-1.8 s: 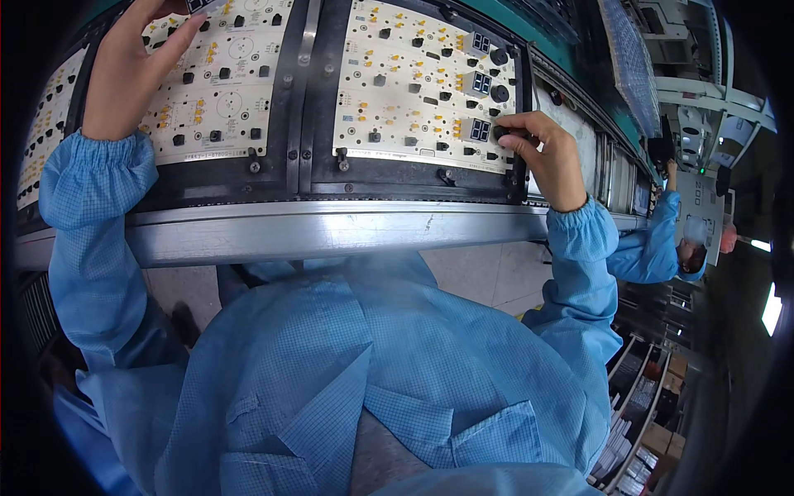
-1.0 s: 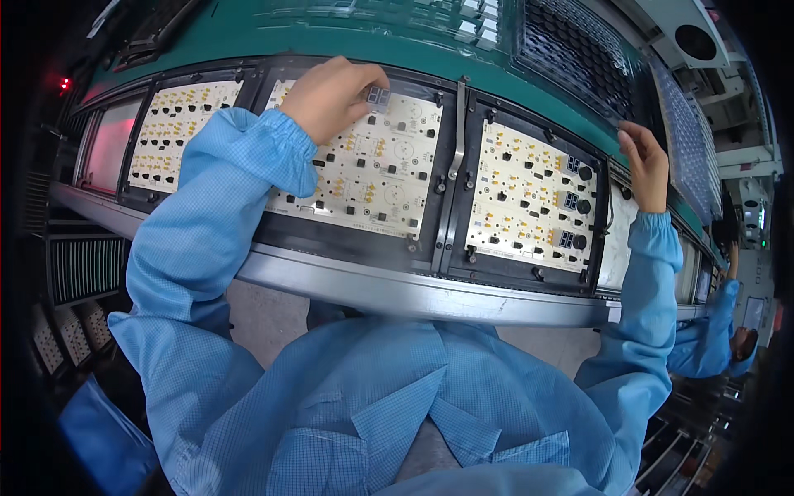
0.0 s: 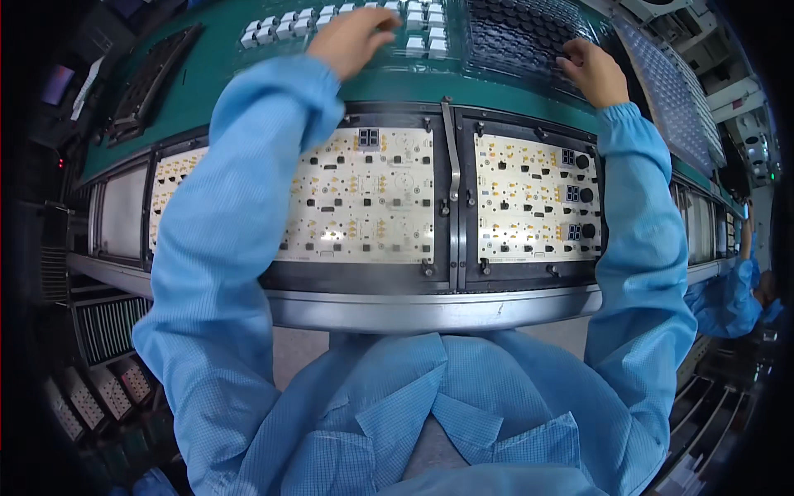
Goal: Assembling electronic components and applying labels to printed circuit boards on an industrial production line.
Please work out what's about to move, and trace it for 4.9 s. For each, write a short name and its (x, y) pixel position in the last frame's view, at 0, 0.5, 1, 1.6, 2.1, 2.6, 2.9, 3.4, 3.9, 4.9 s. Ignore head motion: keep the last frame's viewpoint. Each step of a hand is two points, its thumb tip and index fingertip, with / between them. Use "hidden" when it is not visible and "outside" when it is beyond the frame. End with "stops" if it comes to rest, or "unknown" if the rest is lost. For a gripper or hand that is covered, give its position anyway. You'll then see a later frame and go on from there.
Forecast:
two-digit display module: hidden hidden (366, 76) (398, 181) (426, 180) (417, 170) (383, 173) hidden hidden hidden
left hand: (388, 42)/(393, 28) (422, 31)/(423, 25) (392, 30)/(401, 33) (431, 168)/(439, 138) (436, 171)/(439, 150) (405, 172)/(403, 155) (349, 164)/(354, 155) (408, 178)/(410, 168) (413, 163)/(414, 150) (246, 458)/(247, 470)
right hand: (559, 65)/(565, 50) (458, 137)/(444, 118) (468, 126)/(453, 111) (480, 131)/(461, 119) (561, 92)/(555, 71) (575, 71)/(586, 64) (495, 54)/(510, 43) (574, 69)/(578, 60) (622, 202)/(633, 195) (613, 137)/(620, 129)

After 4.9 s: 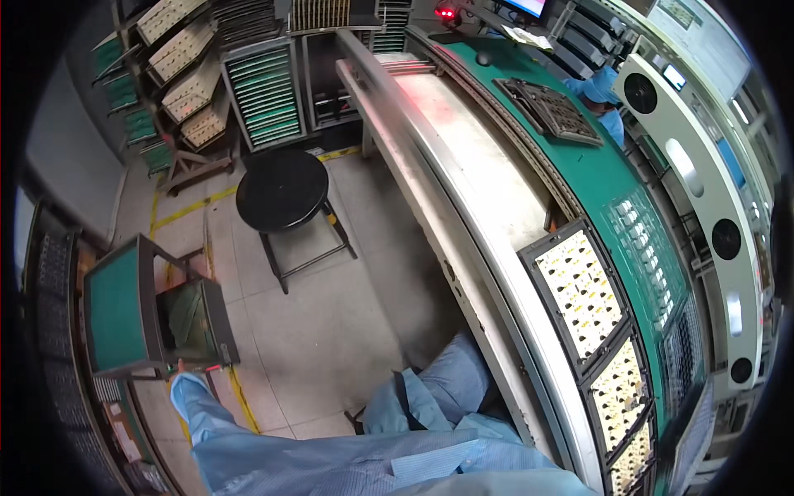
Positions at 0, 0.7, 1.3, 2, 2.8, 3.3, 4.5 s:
round black buzzer: hidden hidden hidden (641, 462) (644, 472) (647, 483) (658, 463)
left hand: (181, 350)/(165, 353) (190, 394)/(178, 402) (272, 380)/(255, 381) outside (673, 361)/(676, 356) (691, 381)/(695, 378) (617, 432)/(627, 427)
right hand: (652, 452)/(657, 451) (624, 480)/(629, 478) (635, 461)/(631, 458) (637, 461)/(632, 455) (625, 478)/(629, 470) (626, 490)/(634, 482) (637, 467)/(645, 455)

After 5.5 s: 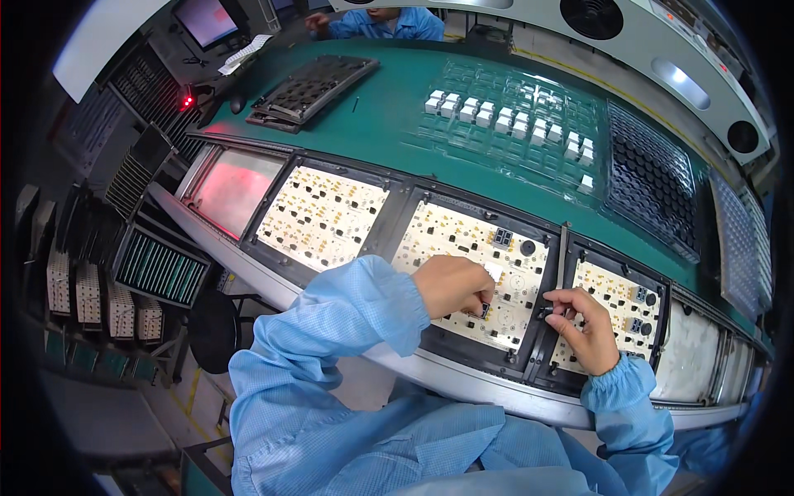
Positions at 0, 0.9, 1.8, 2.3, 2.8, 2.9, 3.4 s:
two-digit display module: (483, 308) (447, 284) stops
round black buzzer: (546, 311) (513, 266) (522, 262) (503, 250) stops
left hand: (476, 314)/(478, 302) (436, 234)/(426, 231) (445, 223)/(435, 217) (387, 268)/(394, 253) (345, 244)/(357, 231) (337, 233)/(356, 226) (364, 251)/(380, 241)
right hand: (551, 322)/(550, 300) (541, 283)/(536, 257) (576, 277)/(561, 262) (604, 243)/(598, 224) (608, 165)/(621, 161) (601, 162)/(609, 155) (528, 323)/(524, 300)

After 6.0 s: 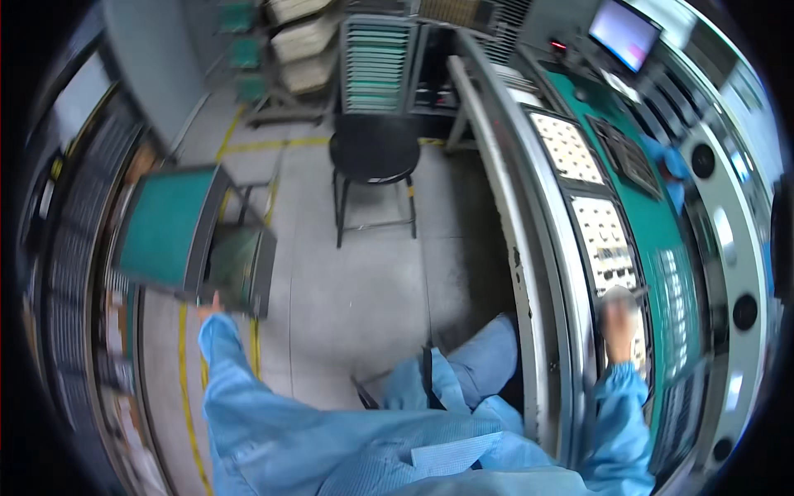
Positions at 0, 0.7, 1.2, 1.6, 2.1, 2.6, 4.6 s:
left hand: (217, 286)/(200, 287) (234, 309)/(210, 290) (208, 315)/(184, 295) (214, 318)/(204, 296) (353, 298)/(335, 295) (390, 314)/(382, 314) (472, 40)/(483, 42)
right hand: (609, 306)/(616, 296) (618, 302)/(636, 281) (610, 337)/(637, 315) outside (586, 483)/(580, 474) (563, 485)/(558, 479) (482, 40)/(483, 35)

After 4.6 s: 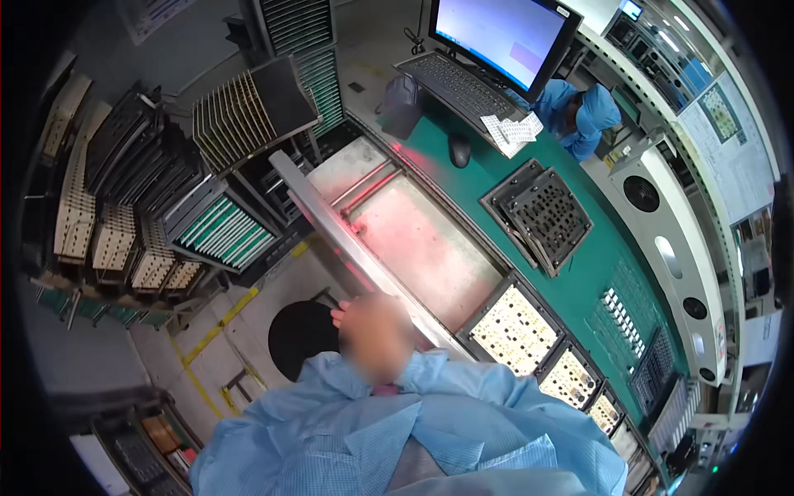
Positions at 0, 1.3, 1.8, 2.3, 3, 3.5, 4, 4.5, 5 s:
small white label sheet: (499, 131) (499, 131) (491, 126) (495, 88) (514, 166) (516, 255) (531, 342) (554, 383) (538, 371)
long white label strip: (527, 126) (525, 108) (522, 119) stops
left hand: (392, 334)/(393, 304) (348, 216)/(334, 199) (345, 216)/(332, 199) (346, 216)/(333, 199) (346, 219)/(335, 201) (444, 211)/(449, 202) (556, 347)/(557, 340) (584, 397)/(587, 388) (572, 377)/(573, 370)
right hand: (407, 336)/(388, 299) (522, 112)/(524, 104) (501, 110)/(504, 104) (484, 79)/(488, 75) (528, 136)/(526, 133) (548, 236)/(561, 220) (562, 358)/(578, 346) (589, 400)/(601, 395) (579, 378)/(586, 375)

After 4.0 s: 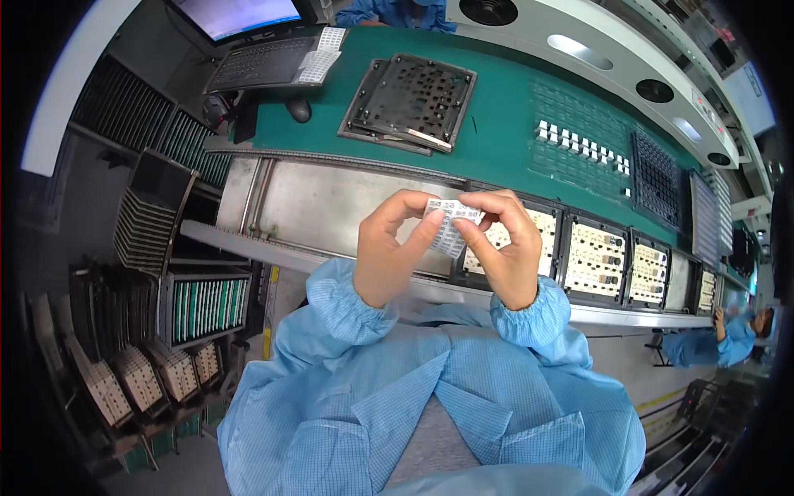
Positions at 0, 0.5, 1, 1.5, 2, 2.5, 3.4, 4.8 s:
small white label sheet: (449, 224) (521, 253) (497, 249) (432, 212) (414, 187) (434, 188) hidden (384, 192)
left hand: (437, 217)/(438, 207) (547, 254)/(543, 241) (521, 237)/(517, 227) (430, 178)/(430, 169) (395, 148)/(398, 146) (412, 153)/(412, 146) (398, 193)/(400, 192) (345, 174)/(345, 167)
right hand: (458, 225)/(465, 198) (561, 255)/(571, 240) (535, 233)/(540, 224) (450, 172)/(450, 161) (419, 142)/(416, 127) (435, 148)/(428, 134) (405, 180)/(394, 177) (460, 179)/(463, 180)

